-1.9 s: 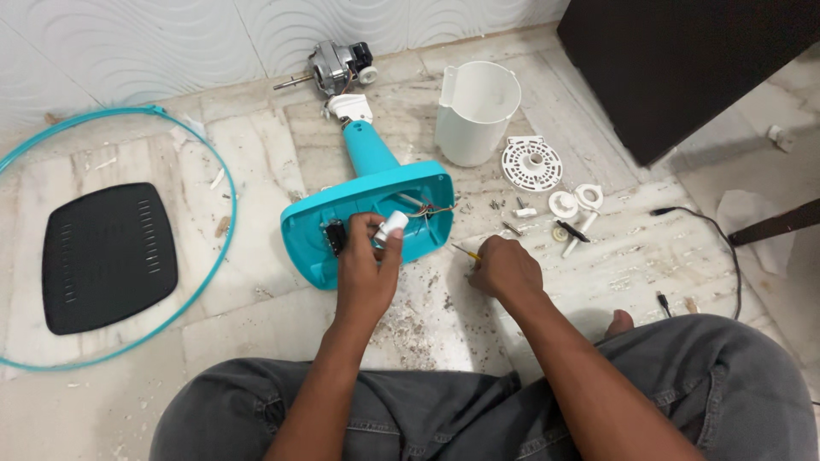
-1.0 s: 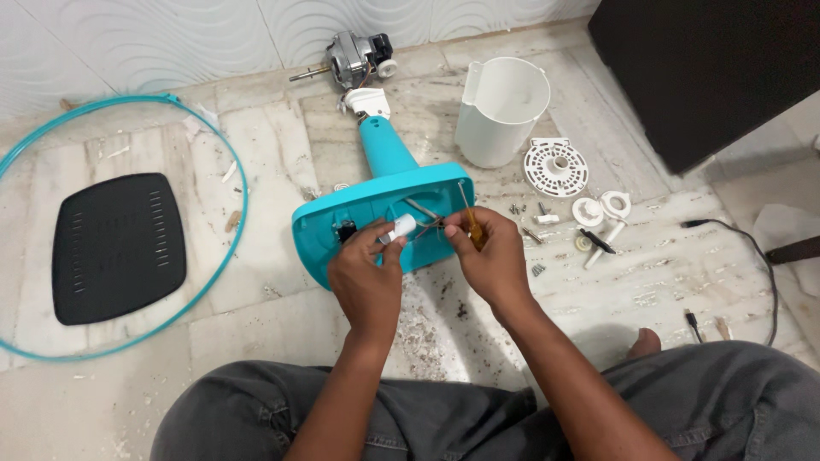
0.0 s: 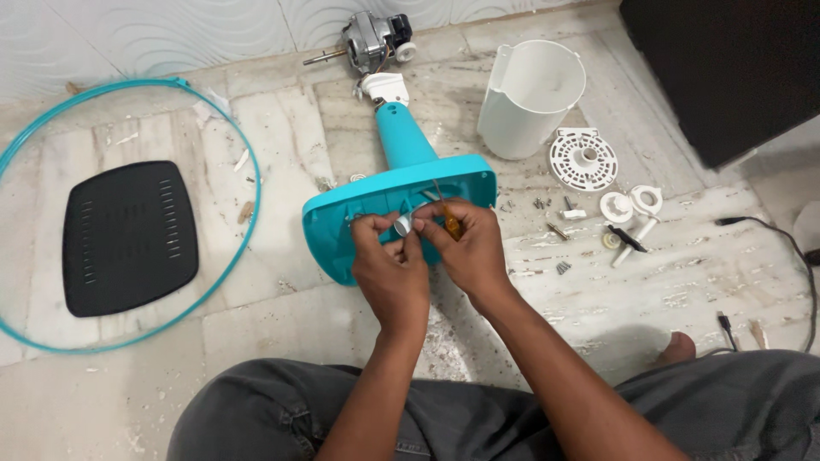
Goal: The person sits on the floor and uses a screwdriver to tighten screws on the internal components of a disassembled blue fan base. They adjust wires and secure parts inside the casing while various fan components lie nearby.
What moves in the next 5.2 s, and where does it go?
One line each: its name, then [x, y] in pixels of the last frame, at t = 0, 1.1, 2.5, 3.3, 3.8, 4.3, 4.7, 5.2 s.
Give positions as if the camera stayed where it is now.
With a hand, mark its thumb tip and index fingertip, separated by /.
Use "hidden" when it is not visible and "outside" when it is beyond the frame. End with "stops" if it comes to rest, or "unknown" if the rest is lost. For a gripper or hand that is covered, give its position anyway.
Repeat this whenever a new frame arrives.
turquoise fan base: [400, 202] [404, 201] [403, 196] [400, 197] [400, 196] [412, 202] stops
yellow-handled screwdriver: [450, 220] [457, 222] [455, 211] [456, 212] [473, 217] [465, 262] [468, 263] [476, 226]
white cylindrical capacitor: [406, 224] [414, 224] [413, 223] [410, 221] [421, 219] [433, 220] stops
left hand: [414, 227]/[388, 223] [416, 229]/[407, 224] [408, 221]/[381, 162] [408, 221]/[388, 166] [414, 228]/[386, 169] [419, 227]/[393, 172] [424, 225]/[396, 173] [428, 232]/[394, 182]
right hand: [418, 223]/[416, 221] [421, 221]/[425, 218] [421, 216]/[426, 209] [420, 220]/[426, 203] [439, 222]/[441, 210] [465, 279]/[470, 261] [469, 272]/[472, 253] [450, 241]/[465, 228]

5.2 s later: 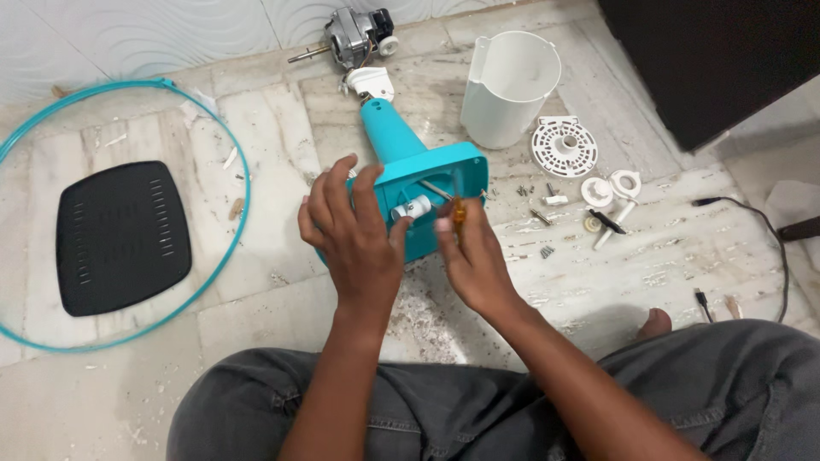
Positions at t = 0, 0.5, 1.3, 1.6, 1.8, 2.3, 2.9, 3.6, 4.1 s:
yellow-handled screwdriver: [459, 211] [430, 187] [440, 206] [441, 204] [440, 206] [441, 204] [438, 207] [448, 210] [439, 255]
white cylindrical capacitor: [416, 207] [410, 204] [423, 234] [423, 231] [424, 230] [426, 228] [425, 224] [421, 223] [428, 227]
left hand: [412, 218]/[376, 169] [408, 209]/[399, 198] [415, 241]/[411, 239] [414, 237]/[410, 236] [417, 236]/[412, 236] [417, 231]/[412, 229] [416, 229]/[409, 228] [414, 228]/[412, 214] [415, 230]/[415, 218]
right hand: [434, 226]/[449, 214] [417, 214]/[422, 188] [421, 244]/[435, 217] [426, 236]/[441, 217] [429, 234]/[441, 218] [427, 232]/[442, 219] [430, 233]/[435, 212] [433, 220]/[440, 219] [448, 272]/[450, 268]

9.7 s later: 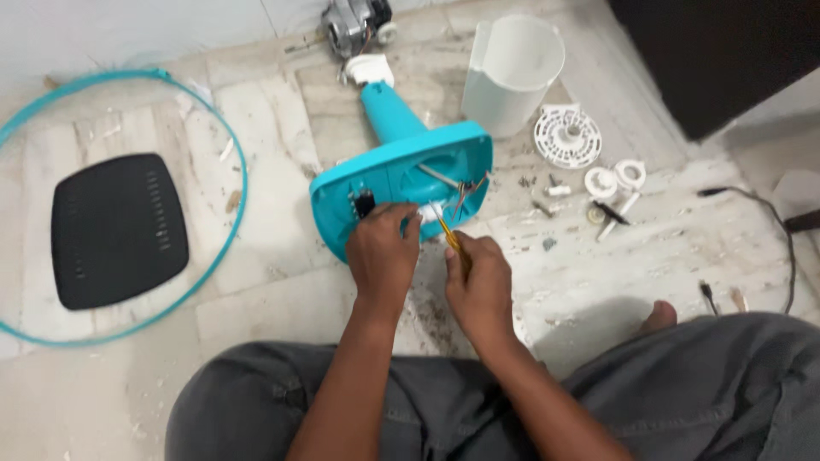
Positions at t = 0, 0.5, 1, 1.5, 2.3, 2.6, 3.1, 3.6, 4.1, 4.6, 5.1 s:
yellow-handled screwdriver: [450, 236] [445, 248] [445, 252] [443, 251] [441, 248] [437, 241] [436, 251] [441, 249] [444, 232] [452, 235] [441, 232]
left hand: [416, 221]/[411, 211] [415, 220]/[409, 214] [414, 222]/[409, 214] [414, 221]/[409, 213] [413, 222]/[410, 211] [407, 225]/[409, 209] [367, 183]/[324, 174] [335, 214]/[293, 184] [329, 227]/[311, 181] [340, 222]/[329, 190] [338, 222]/[327, 195]
right hand: [451, 251]/[455, 233] [444, 257]/[452, 246] [444, 258]/[451, 247] [444, 257]/[451, 249] [439, 258]/[448, 237] [441, 244]/[452, 236] [430, 258]/[442, 240] [440, 255]/[446, 242] [454, 236]/[451, 243] [454, 246]/[461, 235] [453, 234]/[451, 253]

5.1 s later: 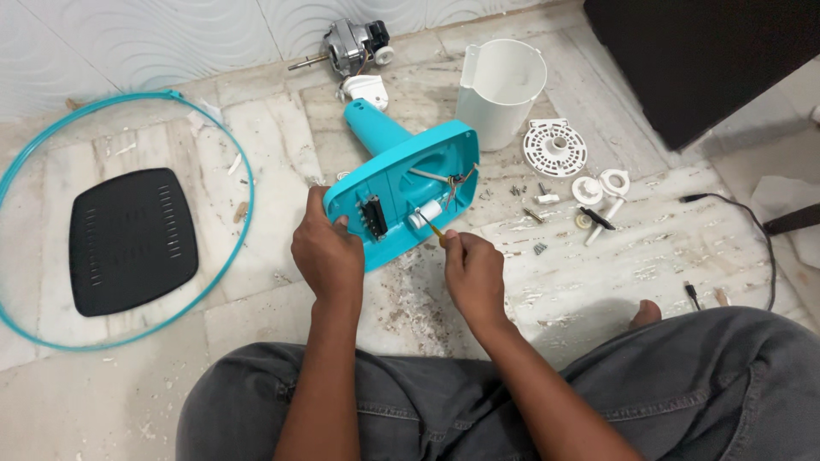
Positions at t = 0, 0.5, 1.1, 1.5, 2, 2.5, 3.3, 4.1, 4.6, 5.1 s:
yellow-handled screwdriver: [437, 232] [443, 240] [441, 238] [438, 238] [440, 236] [442, 234] [438, 235] [437, 237] [455, 234] [443, 235]
left hand: [341, 222]/[331, 197] [341, 222]/[332, 199] [341, 221]/[331, 198] [344, 222]/[336, 200] [350, 216]/[337, 200] [351, 218]/[341, 206] [351, 221]/[342, 203] [352, 220]/[343, 211] stops
right hand: [448, 233]/[447, 251] [435, 239]/[445, 240] [438, 244]/[448, 239] [439, 234]/[435, 248] [437, 242]/[440, 238] [446, 228]/[441, 241] [443, 229]/[437, 241] [441, 229]/[435, 246] [442, 244]/[453, 211] [440, 236]/[443, 230]

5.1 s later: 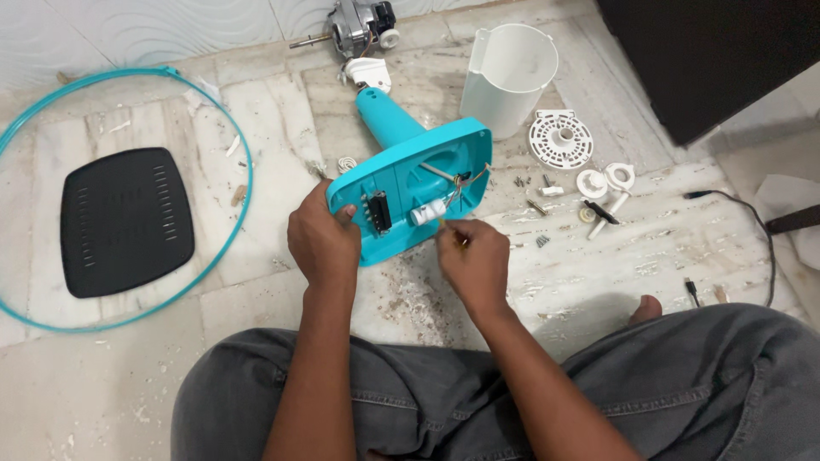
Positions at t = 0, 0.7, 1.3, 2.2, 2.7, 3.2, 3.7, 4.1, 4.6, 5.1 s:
yellow-handled screwdriver: [447, 227] [448, 236] [447, 237] [437, 226] [462, 237] [543, 201] [529, 183] [533, 187] [558, 187] [523, 217]
left hand: [352, 208]/[341, 199] [350, 207]/[337, 198] [350, 208]/[339, 199] [353, 207]/[342, 198] [356, 219]/[324, 179] [440, 231]/[431, 230] [408, 215]/[402, 213] [400, 227]/[391, 227] [377, 219]/[366, 224] [369, 216]/[356, 220]
right hand: [444, 227]/[447, 221] [443, 241]/[446, 230] [439, 240]/[443, 228] [441, 228]/[433, 240] [459, 251]/[457, 251] [528, 222]/[535, 221] [527, 206]/[529, 196] [528, 206]/[530, 200] [551, 213]/[555, 202] [522, 237]/[521, 230]

